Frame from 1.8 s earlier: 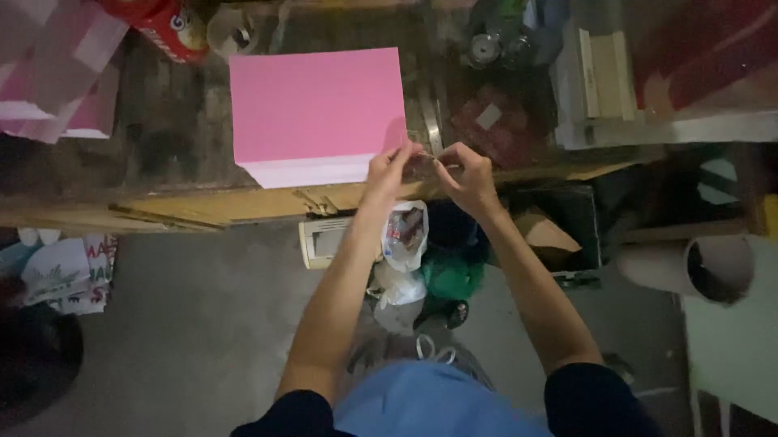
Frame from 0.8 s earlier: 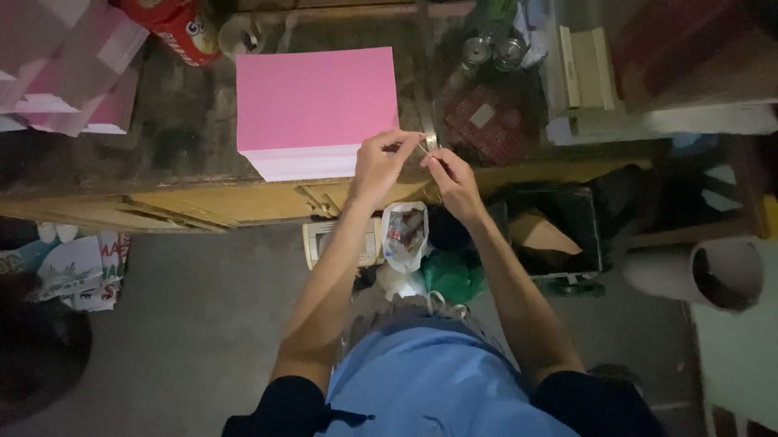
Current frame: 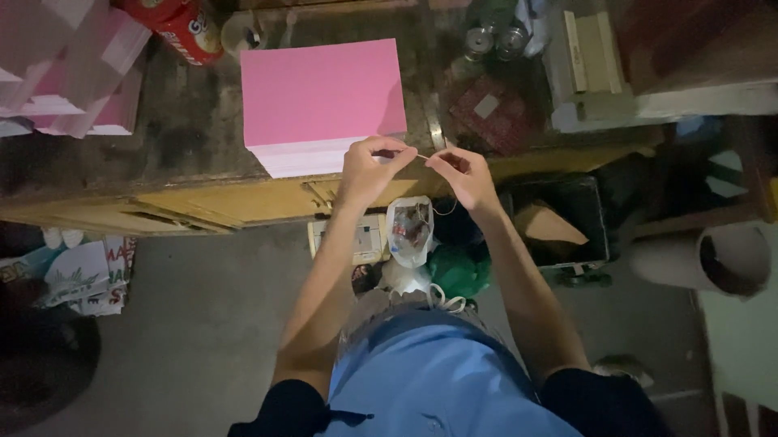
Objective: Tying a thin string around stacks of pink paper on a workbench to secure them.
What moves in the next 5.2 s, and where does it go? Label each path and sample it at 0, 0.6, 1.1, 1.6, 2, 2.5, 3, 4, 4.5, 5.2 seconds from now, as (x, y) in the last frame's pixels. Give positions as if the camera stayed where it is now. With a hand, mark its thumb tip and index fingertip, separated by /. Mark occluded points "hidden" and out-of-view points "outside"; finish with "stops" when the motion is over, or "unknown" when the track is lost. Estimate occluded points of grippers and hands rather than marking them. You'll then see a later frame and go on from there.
thin string: (425, 158) (404, 151) (421, 70) (407, 37) (408, 32) (407, 27) (410, 33) (410, 27) stops
left hand: (416, 152)/(409, 149) (401, 138)/(395, 149) (381, 65)/(380, 46) (375, 64)/(367, 45) (373, 66)/(366, 49) (382, 75)/(370, 34) (383, 72)/(363, 51) (369, 72)/(372, 55) stops
right hand: (428, 159)/(426, 162) (412, 151)/(412, 150) (426, 79)/(427, 77) (409, 44)/(408, 48) (410, 42)/(410, 43) (409, 38)/(408, 40) (413, 43)/(411, 46) (412, 37)/(409, 41) stops

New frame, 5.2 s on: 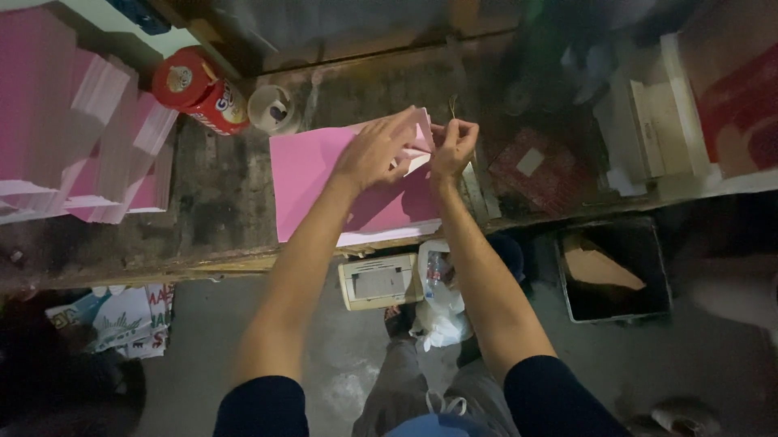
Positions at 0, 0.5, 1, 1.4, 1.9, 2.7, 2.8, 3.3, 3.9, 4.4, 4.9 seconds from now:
thin string: (453, 112) (453, 109) (451, 109) (452, 109) (452, 109) (453, 108) (454, 108) (454, 109) (425, 125) (411, 128) (433, 145)
left hand: (411, 164)/(412, 140) (411, 169)/(402, 140) (424, 170)/(409, 149) (426, 173)/(412, 142) (414, 179)/(405, 151) (420, 174)/(415, 139) (420, 175)/(415, 141) (419, 183)/(413, 143) (415, 124)/(423, 97) (412, 133)/(403, 137) (359, 128)/(349, 137)
right hand: (454, 121)/(450, 124) (454, 119)/(450, 124) (454, 119)/(449, 124) (455, 120)/(450, 122) (452, 120)/(449, 124) (455, 121)/(450, 124) (455, 120)/(450, 124) (456, 122)/(450, 125) (422, 122)/(422, 129) (415, 129)/(416, 138) (423, 147)/(423, 153)

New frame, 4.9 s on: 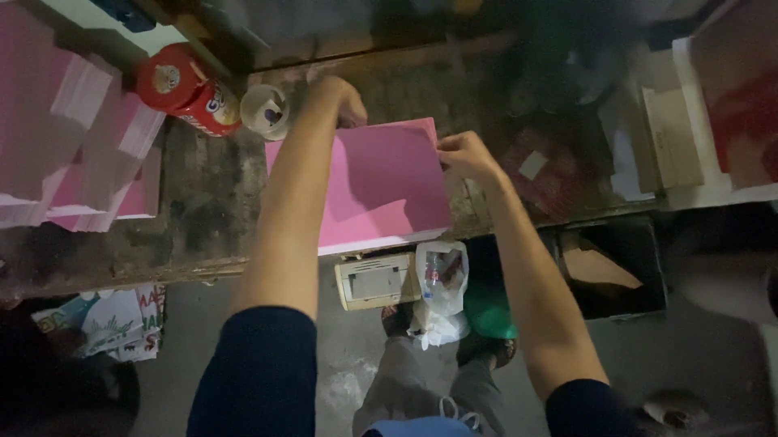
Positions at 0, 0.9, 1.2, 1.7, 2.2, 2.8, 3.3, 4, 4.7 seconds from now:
thin string: (435, 149) (447, 165) (451, 171) (448, 229) (370, 259) (390, 261) (379, 282) (389, 252) (386, 255)
left hand: (357, 131)/(347, 139) (252, 112)/(258, 151) (273, 178)/(267, 183) (274, 265)/(274, 267) (284, 262)/(281, 264) (338, 267)/(342, 275) (386, 294)/(391, 299) (349, 253)/(362, 259) (351, 244)/(359, 242)
right hand: (425, 152)/(425, 158) (447, 155)/(446, 154) (460, 169)/(461, 173) (468, 227)/(461, 225) (459, 242)/(453, 238) (445, 250)/(440, 253) (429, 242)/(429, 235) (439, 236)/(430, 242) (403, 254)/(411, 238)

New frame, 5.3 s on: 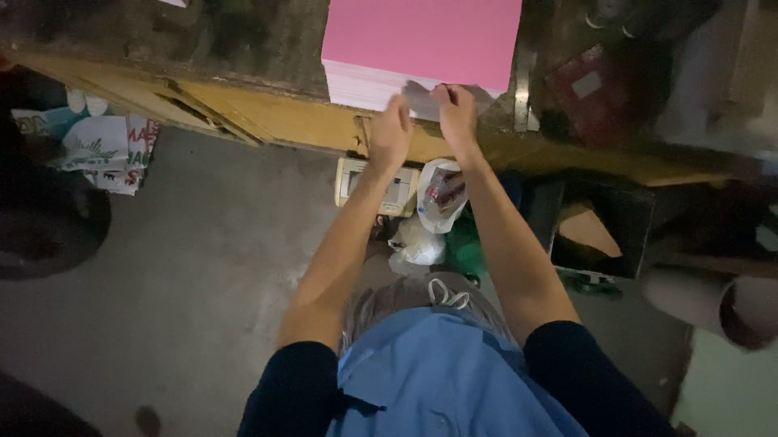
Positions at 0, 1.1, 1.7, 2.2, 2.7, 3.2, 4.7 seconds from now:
thin bundle of pink paper: (424, 27) (426, 26) (424, 83) (428, 96) (418, 122) (284, 139) outside
left hand: (411, 114)/(409, 117) (412, 92)/(400, 38) (413, 148)/(405, 137) (365, 122)/(355, 119) (367, 183)/(337, 154) (210, 195)/(168, 165) outside
right hand: (435, 88)/(429, 92) (591, 24)/outside (497, 115)/(488, 117) (470, 133)/(486, 122) (491, 142)/(509, 128) (373, 131)/(367, 114) outside

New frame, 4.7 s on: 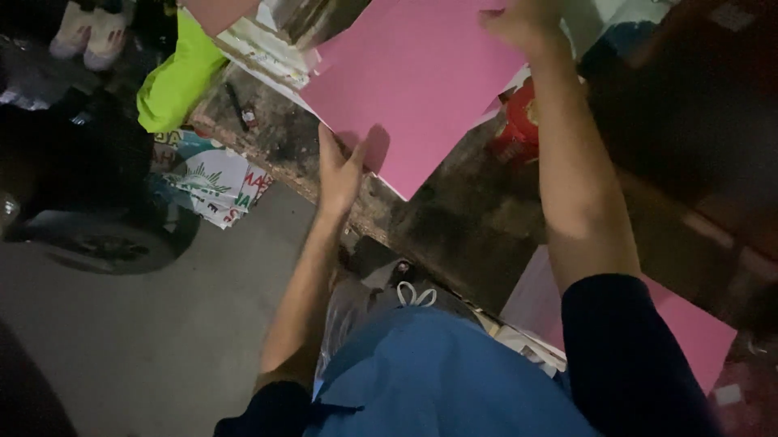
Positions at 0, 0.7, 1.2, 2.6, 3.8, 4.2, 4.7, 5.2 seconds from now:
thin bundle of pink paper: (419, 79) (424, 72) (432, 46) (432, 42) (433, 38) (437, 40) (418, 52) (418, 52)
left hand: (365, 140)/(346, 115) (358, 133)/(339, 40) (344, 99)/(348, 48) outside (377, 42)/(352, 7) (379, 45)/(358, 1) (394, 43)/outside (422, 114)/(426, 71)
right hand: (482, 16)/outside (480, 61)/(525, 41) (482, 47)/(498, 23) (491, 51)/(489, 36) (447, 67)/(494, 52) (445, 72)/(496, 54) (456, 88)/(495, 71) (433, 122)/(445, 86)

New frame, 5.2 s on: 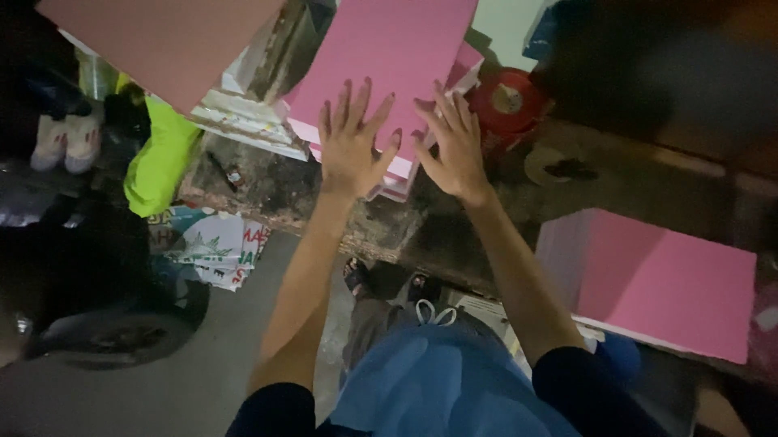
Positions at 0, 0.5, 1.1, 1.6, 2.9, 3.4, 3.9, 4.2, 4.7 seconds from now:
left hand: (399, 134)/(393, 94) (412, 138)/(403, 97) (428, 322)/(423, 305) (397, 412)/(388, 398) (708, 311)/(710, 280) (731, 327)/(711, 298) outside outside outside
right hand: (411, 138)/(413, 103) (637, 291)/(655, 273) (622, 303)/(642, 282) (678, 369)/(699, 341) (719, 297)/(714, 288) outside outside outside outside

